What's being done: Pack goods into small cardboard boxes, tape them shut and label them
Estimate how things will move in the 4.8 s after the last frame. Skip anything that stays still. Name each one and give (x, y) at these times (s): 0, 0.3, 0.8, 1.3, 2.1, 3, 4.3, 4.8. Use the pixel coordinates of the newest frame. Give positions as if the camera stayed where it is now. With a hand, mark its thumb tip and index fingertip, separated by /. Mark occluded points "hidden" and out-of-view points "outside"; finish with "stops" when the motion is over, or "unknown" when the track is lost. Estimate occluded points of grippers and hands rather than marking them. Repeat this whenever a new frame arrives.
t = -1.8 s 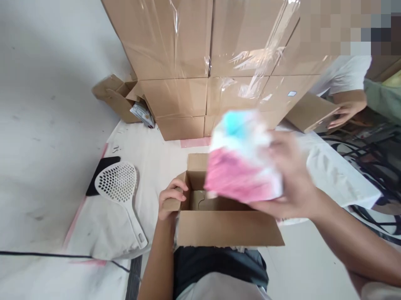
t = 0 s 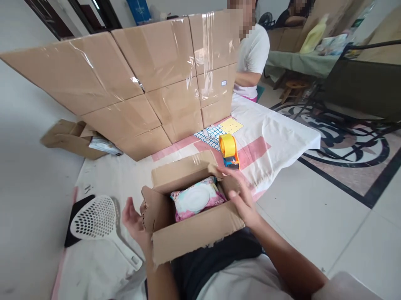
small cardboard box with yellowish taped flaps: (191, 208) (192, 204) (190, 196) (190, 198) (191, 196) (179, 181) (161, 176) (161, 176)
tape dispenser with yellow roll: (229, 151) (229, 151) (229, 151) (229, 151) (229, 151) (228, 150) (229, 166) (233, 168)
right hand: (233, 191)/(224, 169) (229, 189)/(209, 189) (227, 179)/(219, 154) (217, 170)/(211, 168) (214, 175)/(210, 169) (223, 160)/(229, 150) (236, 160)/(225, 161) (240, 157)/(224, 164)

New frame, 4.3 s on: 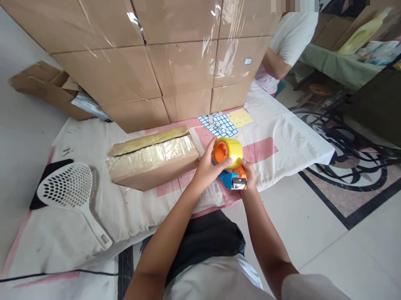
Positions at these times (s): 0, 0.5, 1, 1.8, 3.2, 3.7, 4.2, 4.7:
tape dispenser with yellow roll: (230, 163) (230, 161) (231, 155) (220, 162) (220, 163) (220, 162) (222, 163) (215, 163)
left hand: (232, 159)/(219, 135) (236, 166)/(226, 138) (227, 169)/(225, 165) (221, 178)/(218, 181) (218, 186)/(220, 184) (215, 182)/(217, 184) (219, 177)/(224, 183) (211, 182)/(217, 192)
right hand: (240, 158)/(227, 155) (246, 156)/(225, 158) (256, 149)/(233, 150) unknown

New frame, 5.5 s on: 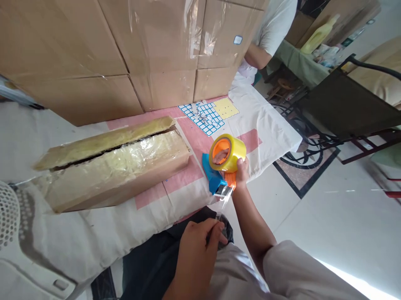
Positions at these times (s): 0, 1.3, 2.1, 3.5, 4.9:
small cardboard box with yellowish taped flaps: (116, 165) (116, 165) (116, 165) (125, 160) (129, 158)
tape dispenser with yellow roll: (224, 163) (236, 140) (229, 146) stops
strip of clear tape: (222, 204) (155, 247) (156, 296) (98, 67) hidden
left hand: (218, 222)/(226, 235) (156, 259)/(164, 252) (169, 284)/(181, 272) (102, 201)/(84, 187) (109, 197)/(80, 186)
right hand: (240, 156)/(224, 154) (245, 130)/(237, 136) outside (119, 105)/(116, 81) (220, 112)/(223, 112)

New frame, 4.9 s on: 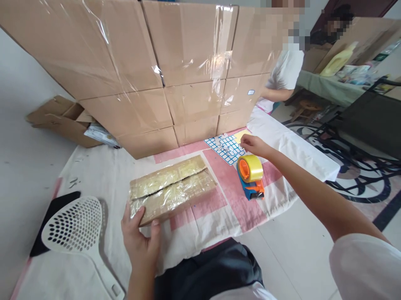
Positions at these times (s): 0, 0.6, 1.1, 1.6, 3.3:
small cardboard box with yellowish taped flaps: (172, 188) (168, 196) stops
small blue-edged label sticker: (241, 144) (214, 179) (212, 188) (213, 185) (210, 194)
left hand: (156, 219)/(142, 208) (143, 219)/(129, 210) (142, 219)/(126, 209) (142, 219)/(129, 208) (149, 222)/(126, 220)
right hand: (240, 146)/(242, 146) (215, 179)/(216, 179) (213, 187)/(216, 192) (216, 189)/(217, 198) (213, 203)/(207, 191)

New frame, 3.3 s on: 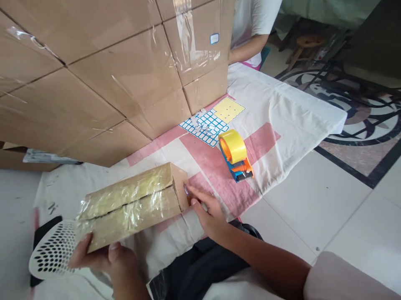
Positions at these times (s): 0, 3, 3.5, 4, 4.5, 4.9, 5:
small cardboard box with yellowish taped flaps: (133, 208) (288, 85) (252, 61) (245, 58) (245, 58) hidden hidden
small cardboard box with clear tape patch: (14, 160) (14, 160) (14, 160) (14, 160) (14, 160) outside outside
flat white printed packet: (47, 157) (47, 157) (47, 157) (47, 157) (47, 157) (32, 150) (34, 149)
right hand: (191, 199)/(183, 187) (281, 107)/(321, 79) (251, 81)/(275, 54) (249, 95)/(258, 106) (50, 182)/(51, 173) (41, 167)/(22, 153) (44, 163)/(25, 155)

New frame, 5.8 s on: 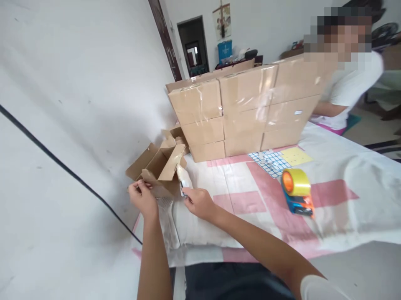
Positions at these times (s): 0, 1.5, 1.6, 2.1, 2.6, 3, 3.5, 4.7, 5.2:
small cardboard box with clear tape patch: (159, 169) (231, 221) (230, 221) (233, 228) (233, 226) (232, 218) stops
flat white printed packet: (184, 179) (226, 217) (226, 216) (231, 232) (231, 232) hidden hidden hidden hidden
left hand: (142, 181)/(145, 184) (192, 211)/(193, 214) (192, 213)/(194, 214) (192, 219)/(176, 203) (201, 241)/(206, 224) (200, 223)/(204, 222) (202, 221)/(211, 217) (234, 238)/(235, 221) (212, 231)/(211, 218)
right hand: (188, 198)/(181, 192) (260, 215)/(256, 219) (258, 212)/(256, 218) (298, 204)/(290, 193) (279, 222)/(257, 225) (271, 210)/(266, 189) (265, 204)/(259, 190) (269, 206)/(258, 192) (272, 219)/(264, 203)

